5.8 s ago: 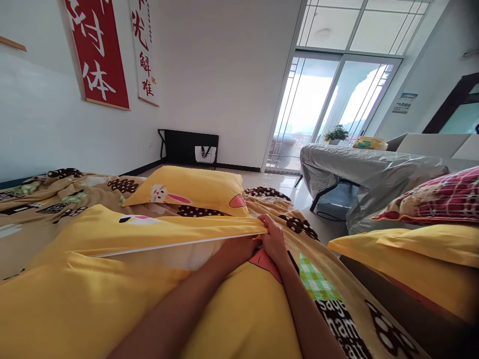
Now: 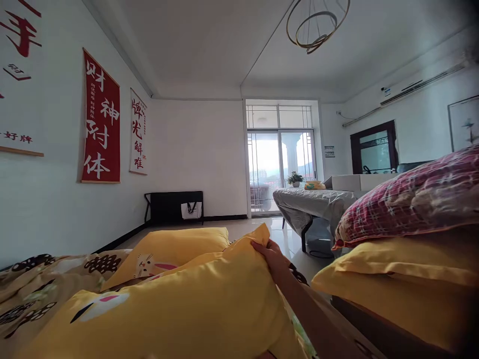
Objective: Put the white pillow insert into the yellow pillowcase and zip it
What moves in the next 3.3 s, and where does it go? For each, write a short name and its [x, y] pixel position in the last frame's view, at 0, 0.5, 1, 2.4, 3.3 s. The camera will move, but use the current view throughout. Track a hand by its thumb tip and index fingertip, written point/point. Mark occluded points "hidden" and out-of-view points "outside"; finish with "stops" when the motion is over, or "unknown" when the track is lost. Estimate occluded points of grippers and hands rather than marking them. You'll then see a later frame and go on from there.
yellow pillowcase: [180, 309] [208, 286] [215, 295] [188, 315] [186, 317]
left hand: [198, 275]/[201, 285] [245, 230]/[242, 236] [254, 227]/[248, 235] [271, 294]/[267, 304] [279, 309]/[273, 316]
right hand: [248, 240]/[249, 240] [241, 224]/[246, 228] [262, 254]/[261, 262] [258, 252]/[257, 255] [278, 280]/[277, 294]

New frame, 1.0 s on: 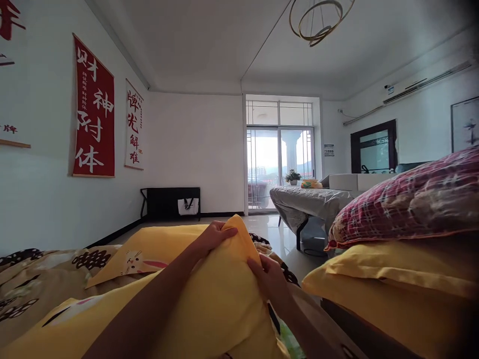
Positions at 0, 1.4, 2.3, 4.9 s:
yellow pillowcase: [195, 304] [163, 326] [162, 327] [121, 288]
left hand: [240, 229]/[235, 237] [255, 303]/[251, 314] [263, 320]/[256, 327] unknown
right hand: [248, 259]/[248, 267] [245, 256]/[245, 258] [265, 286]/[264, 300] [274, 205]/[282, 218]

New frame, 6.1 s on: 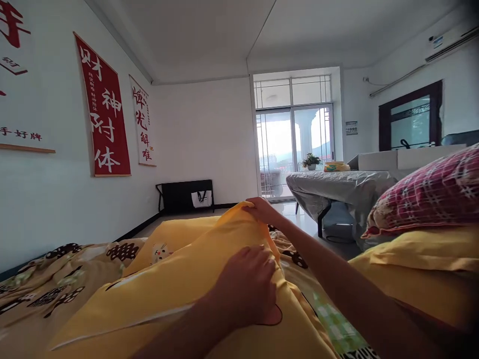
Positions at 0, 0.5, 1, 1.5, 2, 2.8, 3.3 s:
yellow pillowcase: [187, 294] [199, 274] [198, 288] [188, 293] [199, 274] [190, 288] [201, 290]
white pillow insert: [168, 315] [215, 309] [187, 318] [177, 325] hidden hidden hidden
left hand: [262, 282]/[266, 267] [310, 302]/[303, 304] [271, 287]/[271, 264] [271, 301]/[272, 298] [220, 297]/[229, 282] [231, 320]/[227, 318] [287, 291]/[277, 275]
right hand: [242, 209]/[251, 213] [243, 204]/[253, 209] [244, 204]/[253, 209] [240, 201]/[249, 205] [246, 203]/[251, 208] [245, 221]/[253, 223] [248, 222]/[254, 226]

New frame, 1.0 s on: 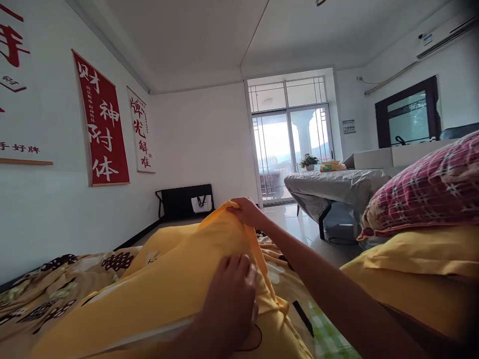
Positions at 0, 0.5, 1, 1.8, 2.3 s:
yellow pillowcase: [176, 299] [165, 304] [178, 284] [173, 298] [186, 300]
white pillow insert: [161, 332] [151, 340] hidden hidden hidden
left hand: [253, 296]/[253, 271] [252, 311]/[253, 307] [196, 308]/[206, 292] [207, 334]/[206, 330] [273, 299]/[265, 282]
right hand: [228, 209]/[237, 213] [224, 206]/[233, 210] [230, 208]/[236, 213] [235, 225]/[243, 228] [238, 227]/[244, 231]

